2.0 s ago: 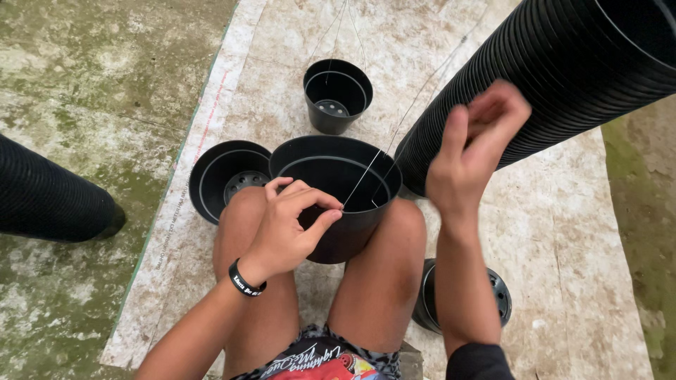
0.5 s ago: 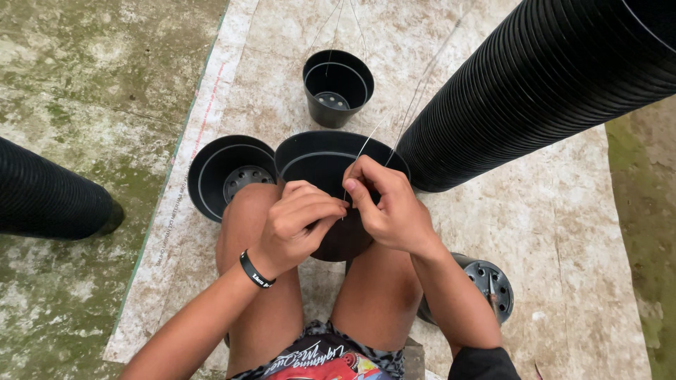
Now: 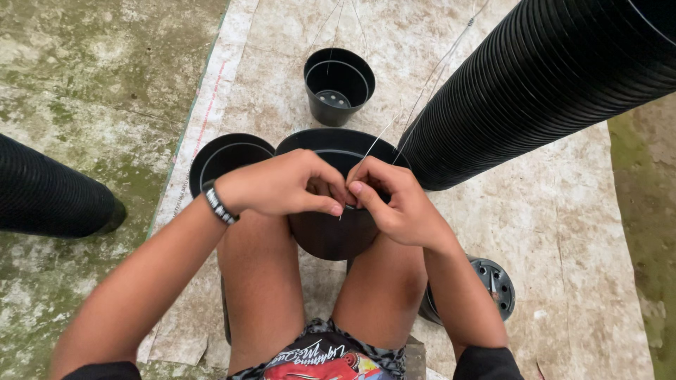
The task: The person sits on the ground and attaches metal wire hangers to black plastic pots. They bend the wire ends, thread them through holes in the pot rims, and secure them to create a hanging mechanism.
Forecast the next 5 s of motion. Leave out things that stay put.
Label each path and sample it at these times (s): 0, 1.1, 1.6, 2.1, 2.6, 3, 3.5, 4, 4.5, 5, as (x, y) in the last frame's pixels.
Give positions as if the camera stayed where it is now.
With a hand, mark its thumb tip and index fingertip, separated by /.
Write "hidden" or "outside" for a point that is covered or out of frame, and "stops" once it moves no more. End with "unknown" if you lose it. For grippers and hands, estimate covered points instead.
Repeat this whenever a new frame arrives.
black plastic pot: (338, 195) (365, 131) (379, 109) (362, 104) (351, 108) (334, 120) (328, 202) (322, 201) (316, 207) (327, 201)
metal wire hanger: (423, 90) (436, 77) (412, 90) (334, 101) (309, 108) (283, 74) (243, 106) (290, 97) (296, 85) (288, 80)
left hand: (336, 214)/(345, 205) (339, 160)/(331, 157) (328, 130)/(309, 114) (310, 129)/(306, 117) (302, 132)/(302, 131) (279, 103)/(278, 94) (314, 142)/(324, 135) (281, 56)/(277, 50) (292, 47)/(305, 58) (277, 34)/(290, 45)
right hand: (353, 186)/(356, 191) (358, 183)/(365, 178) (339, 160)/(348, 165) (333, 161)/(331, 161) (318, 163)/(319, 164) (309, 219)/(294, 200) (377, 251)/(374, 237) (326, 253)/(315, 230) (323, 252)/(321, 236) (321, 267)/(323, 253)

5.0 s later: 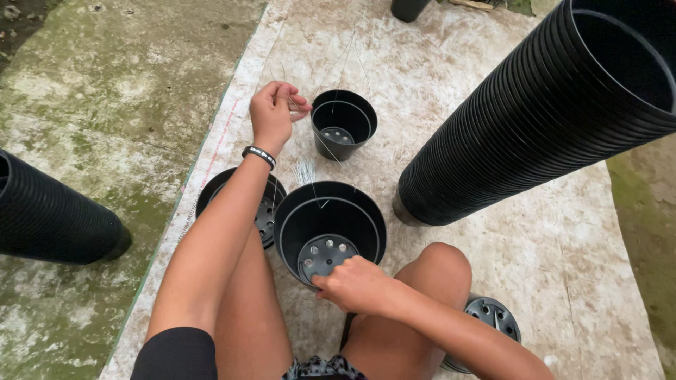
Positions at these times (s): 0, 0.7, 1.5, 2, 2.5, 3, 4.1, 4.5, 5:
black plastic pot: (330, 233) (336, 231) (390, 100) (377, 113) (361, 116) (350, 136) (350, 124) stops
metal wire hanger: (296, 118) (319, 120) (412, 35) (414, 46) (383, 46) (359, 57) stops
metal wire hanger: hidden hidden hidden hidden hidden hidden hidden (322, 221) (335, 226)
left hand: (287, 77)/(299, 87) (311, 75)/(323, 94) (308, 94)/(301, 82) (368, 51)/(357, 24) (366, 51)/(364, 48) (364, 56)/(363, 58) (306, 154)/(307, 149) (311, 199)/(311, 194) (316, 189)/(312, 189)
right hand: (321, 300)/(324, 286) (320, 295)/(324, 285) (367, 152)/(364, 141) (360, 165)/(352, 150) (351, 172)/(340, 158) (342, 181)/(337, 174) (312, 227)/(317, 213) (322, 250)/(327, 248) (341, 261)/(345, 270)

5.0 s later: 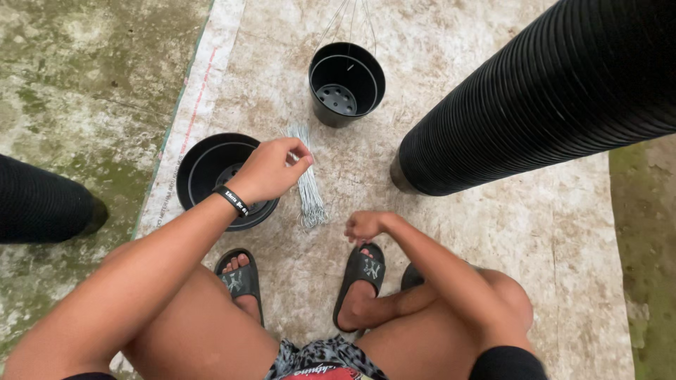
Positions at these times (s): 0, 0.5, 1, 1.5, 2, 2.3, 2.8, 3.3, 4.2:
metal wire hanger: (330, 195) (337, 100) (276, 49) (265, 33) (286, 56) (282, 59) (296, 66) (295, 69) (309, 103)
left hand: (311, 160)/(305, 159) (351, 143)/(358, 147) (328, 108)/(329, 116) (315, 81)/(318, 88) (306, 65)/(314, 78) (285, 52)/(295, 66) (330, 96)/(332, 113) (324, 75)/(328, 94) (275, 41)/(284, 60)
right hand: (335, 232)/(339, 239) (375, 154)/(373, 165) (335, 144)/(333, 134) (319, 131)/(326, 130) (334, 129)/(345, 139) (338, 147)/(349, 153) (340, 145)/(345, 148) (336, 147)/(345, 152) (376, 188)/(384, 201)

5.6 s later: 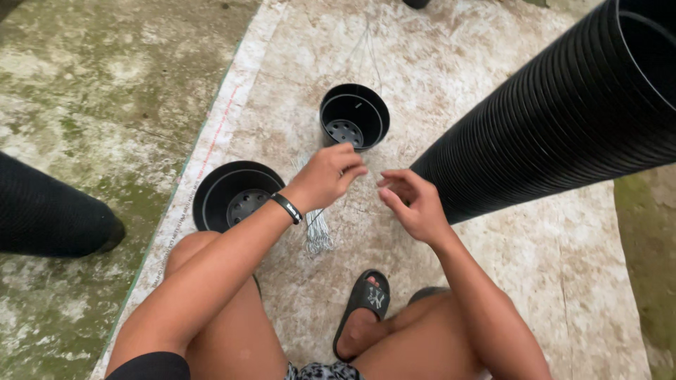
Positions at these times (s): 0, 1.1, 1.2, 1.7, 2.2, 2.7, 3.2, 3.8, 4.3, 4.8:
metal wire hanger: (343, 172) (300, 198) (301, 198) (302, 193) (287, 190) (285, 186) (282, 187) (285, 192) (326, 187) (323, 180)
left hand: (362, 170)/(356, 168) (362, 180)/(357, 180) (362, 181)/(356, 182) (361, 181)/(355, 181) (361, 186)/(356, 183) (361, 186)/(355, 183) (357, 182)/(353, 179) (359, 160)/(359, 156) (355, 172)/(352, 174) (313, 179)/(308, 179)
right hand: (384, 194)/(384, 178) (378, 177)/(379, 182) (377, 179)/(378, 182) (374, 180)/(374, 180) (369, 188)/(371, 187) (367, 187)/(370, 186) (364, 185)/(365, 183) (362, 154)/(366, 163) (384, 139)/(388, 148) (376, 192)/(384, 166)

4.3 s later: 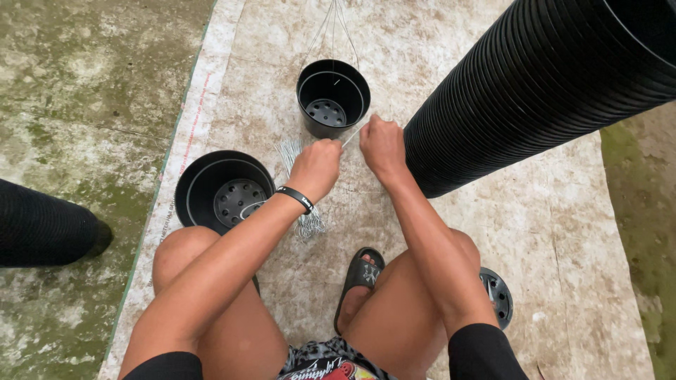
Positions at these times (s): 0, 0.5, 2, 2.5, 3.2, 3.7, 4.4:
metal wire hanger: (312, 171) (306, 164) (341, 160) (344, 163) (343, 172) stops
left hand: (339, 152)/(337, 155) (296, 164)/(291, 164) (338, 158)/(345, 140) (338, 160)/(344, 152) (344, 166)/(345, 164) (345, 167)/(342, 168) (339, 169)/(335, 170)
right hand: (366, 116)/(370, 125) (362, 171)/(368, 144) (345, 155)/(344, 152) (349, 158)/(351, 161) (350, 162)/(355, 168) (348, 161)/(349, 162) (343, 165)/(344, 164)

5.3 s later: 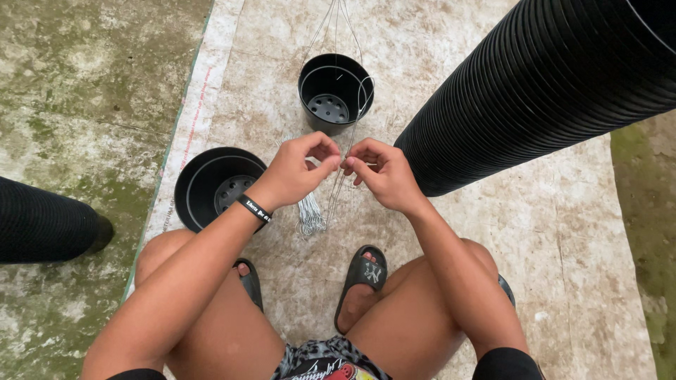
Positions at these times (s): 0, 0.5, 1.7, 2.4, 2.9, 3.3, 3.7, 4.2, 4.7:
metal wire hanger: (348, 153) (363, 148) (341, 159) (344, 177) (343, 174) (346, 169) (351, 170) stops
left hand: (338, 160)/(335, 156) (328, 161)/(327, 157) (340, 156)/(341, 156) (341, 169)/(344, 168) (343, 171)/(339, 169) (343, 168)/(340, 163) (345, 163)/(343, 163) (351, 168)/(349, 155) (351, 171)/(352, 165)
right hand: (350, 161)/(347, 160) (363, 155)/(364, 154) (342, 177)/(340, 175) (348, 165)/(353, 166) (350, 166)/(355, 163) (351, 164)/(357, 159) (355, 156)/(354, 154) (353, 156)/(356, 157) (360, 155)/(357, 146)

